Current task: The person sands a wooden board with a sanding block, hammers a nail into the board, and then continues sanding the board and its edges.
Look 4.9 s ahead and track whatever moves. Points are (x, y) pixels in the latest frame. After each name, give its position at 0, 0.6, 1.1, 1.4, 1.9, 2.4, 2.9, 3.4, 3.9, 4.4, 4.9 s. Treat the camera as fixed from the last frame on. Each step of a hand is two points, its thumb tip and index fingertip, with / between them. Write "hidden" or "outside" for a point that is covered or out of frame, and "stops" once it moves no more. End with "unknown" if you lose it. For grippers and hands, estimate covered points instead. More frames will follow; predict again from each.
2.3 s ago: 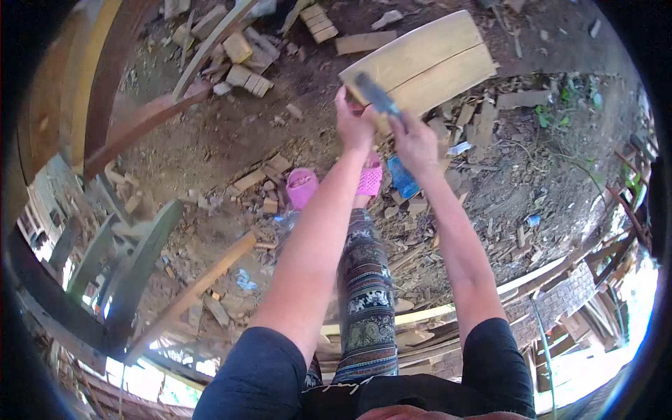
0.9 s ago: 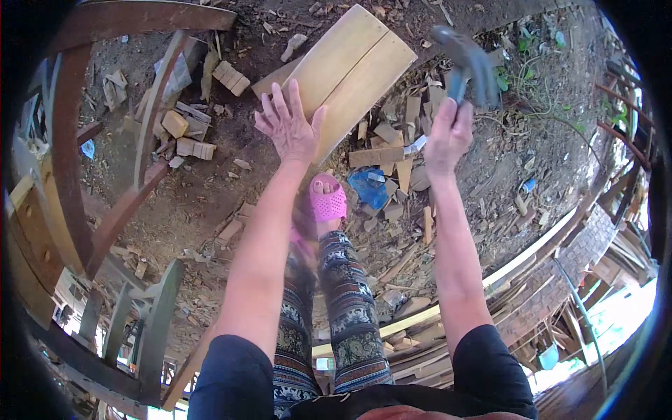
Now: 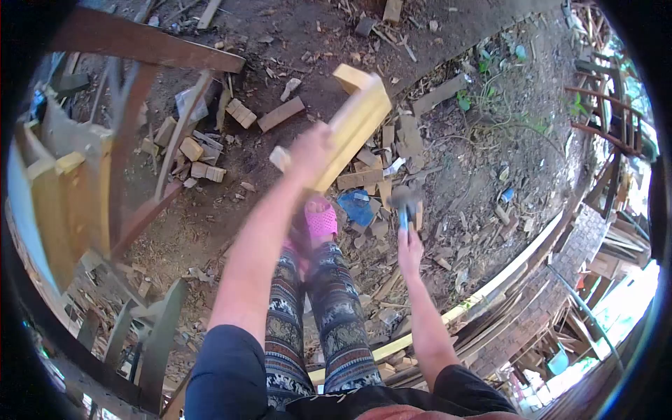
small wooden stool with a two-plank board top: (344, 128) (191, 385) hidden hidden hidden hidden hidden (97, 400) (97, 418) stops
claw hammer with blue handle: (404, 215) (410, 324) (103, 396) hidden hidden hidden hidden hidden hidden hidden hidden
left hand: (334, 145)/(325, 132) (198, 396)/(188, 391) outside unknown
right hand: (402, 230)/(403, 237) (415, 331)/(427, 321) (136, 416)/(149, 404) unknown

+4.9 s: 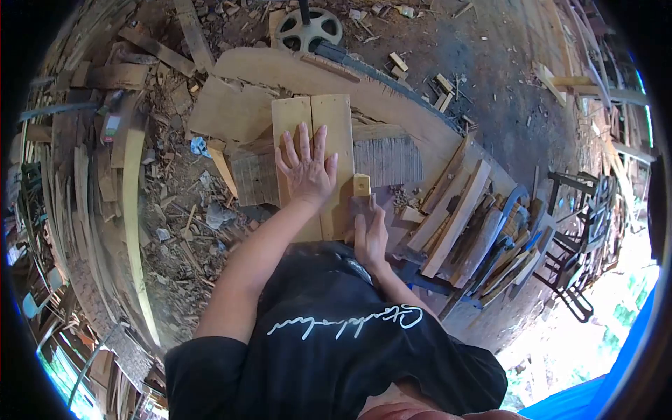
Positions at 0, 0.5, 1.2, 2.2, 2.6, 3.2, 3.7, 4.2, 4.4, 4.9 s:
wooden sanding block wrapped in sandpaper: (362, 202) (362, 197) (355, 103) (353, 86) (350, 76) (384, 81) (383, 159) (387, 169) (389, 183) (413, 210)
left hand: (333, 157)/(321, 127) (332, 156)/(322, 127) (332, 157)/(324, 130) (332, 158)/(324, 128) (331, 160)/(323, 128) (332, 155)/(322, 127) (375, 172)/(370, 152) (374, 175)/(376, 149) (376, 194)/(374, 158) (387, 260)/(372, 207)
right hand: (360, 213)/(369, 197) (359, 213)/(370, 197) (355, 115)/(364, 113) (353, 100)/(364, 90) (349, 86)/(359, 80) (398, 84)/(382, 76) (389, 180)/(385, 166) (383, 228)/(400, 207) (381, 242)/(399, 226) (405, 266)/(418, 247)

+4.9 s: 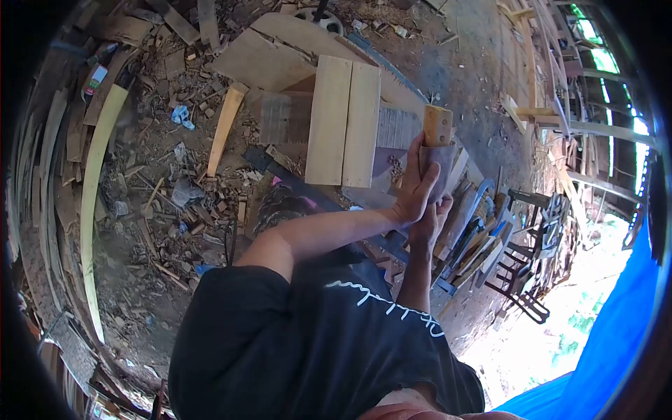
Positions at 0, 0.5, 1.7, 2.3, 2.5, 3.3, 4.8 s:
wooden sanding block wrapped in sandpaper: (437, 150) (440, 160) (404, 177) (385, 155) (389, 168) (386, 122) (389, 91)
left hand: (438, 165)/(419, 133) (446, 178)/(427, 142) (420, 166)/(411, 159) (399, 147)/(384, 138) (386, 121)/(371, 95) (364, 112)/(362, 85) (362, 112)/(362, 84)
right hand: (430, 196)/(436, 186) (435, 204)/(442, 187) (409, 180)/(410, 171) (377, 168)/(405, 154) (383, 176)/(405, 162) (382, 130)/(396, 119) (384, 97)/(397, 87)

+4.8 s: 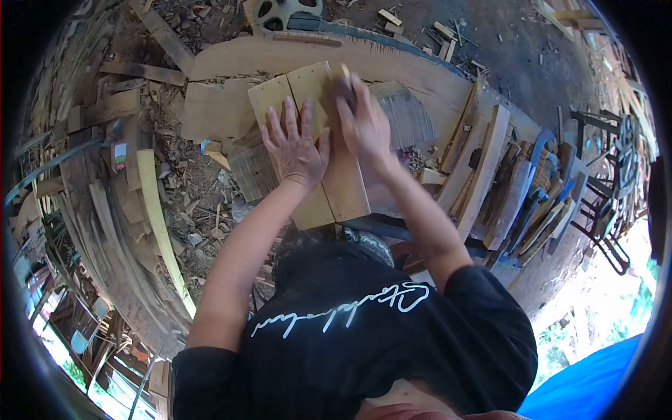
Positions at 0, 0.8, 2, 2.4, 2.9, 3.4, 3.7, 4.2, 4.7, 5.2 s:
wooden sanding block wrapped in sandpaper: (345, 90) (366, 175) (328, 52) (328, 43) (337, 61) (332, 49) (340, 71) (377, 174) (405, 200) (399, 211)
right hand: (340, 103)/(355, 76) (366, 181)/(378, 154) (325, 66)/(339, 35) (328, 57)/(340, 39) (330, 67)/(343, 45) (327, 56)/(340, 41) (338, 70)/(346, 57) (380, 191)/(386, 163) (403, 213)/(417, 189) (394, 223)/(411, 200)

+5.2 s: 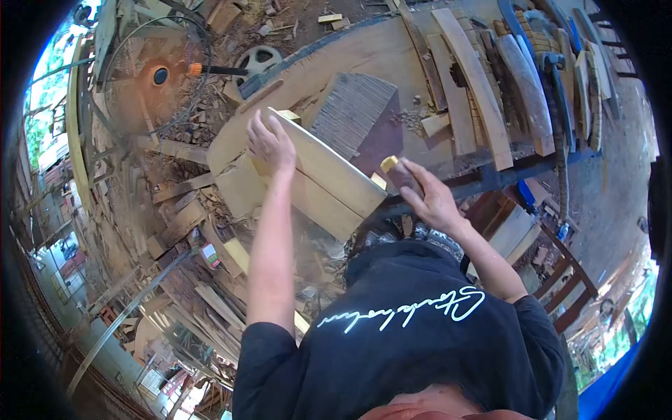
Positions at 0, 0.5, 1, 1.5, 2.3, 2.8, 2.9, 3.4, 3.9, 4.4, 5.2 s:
wooden sanding block wrapped in sandpaper: (402, 177) (340, 155) (259, 101) (272, 103) (255, 94) (389, 156) (398, 149) (393, 151) (390, 176) (362, 159) (332, 138)
left hand: (271, 116)/(259, 111) (260, 123)/(260, 123) (265, 123)/(261, 123) (267, 121)/(262, 118) (268, 121)/(262, 115) (269, 119)/(264, 108) (273, 115)/(262, 103) (397, 145)/(400, 134) (383, 172)/(391, 161) (285, 139)/(257, 130) unknown
right hand: (405, 191)/(408, 160) (345, 168)/(347, 140) (264, 113)/(266, 98) (268, 109)/(272, 92) (253, 98)/(260, 86) (391, 169)/(394, 136) (398, 154)/(401, 138) (405, 154)/(404, 139) (395, 183)/(402, 177) (364, 172)/(381, 163) (333, 154)/(348, 144)

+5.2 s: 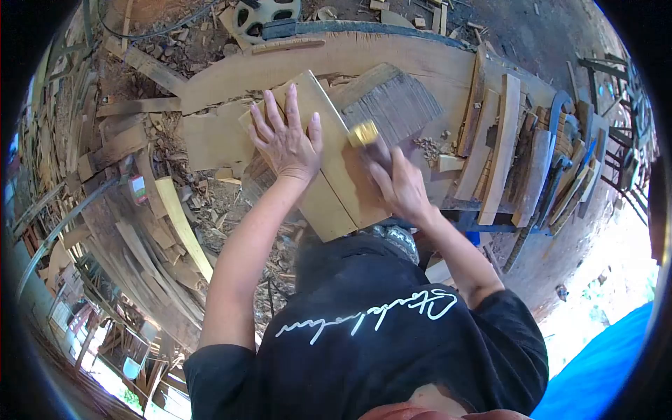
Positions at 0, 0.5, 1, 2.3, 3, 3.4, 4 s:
wooden sanding block wrapped in sandpaper: (373, 146) (370, 140) (340, 88) (359, 123) (336, 85) (344, 95) (375, 153)
right hand: (369, 165)/(385, 159) (368, 156)/(382, 152) (345, 108)/(360, 107) (363, 145)/(376, 140) (340, 104)/(351, 89) (347, 113)/(362, 109) (375, 171)/(388, 164)

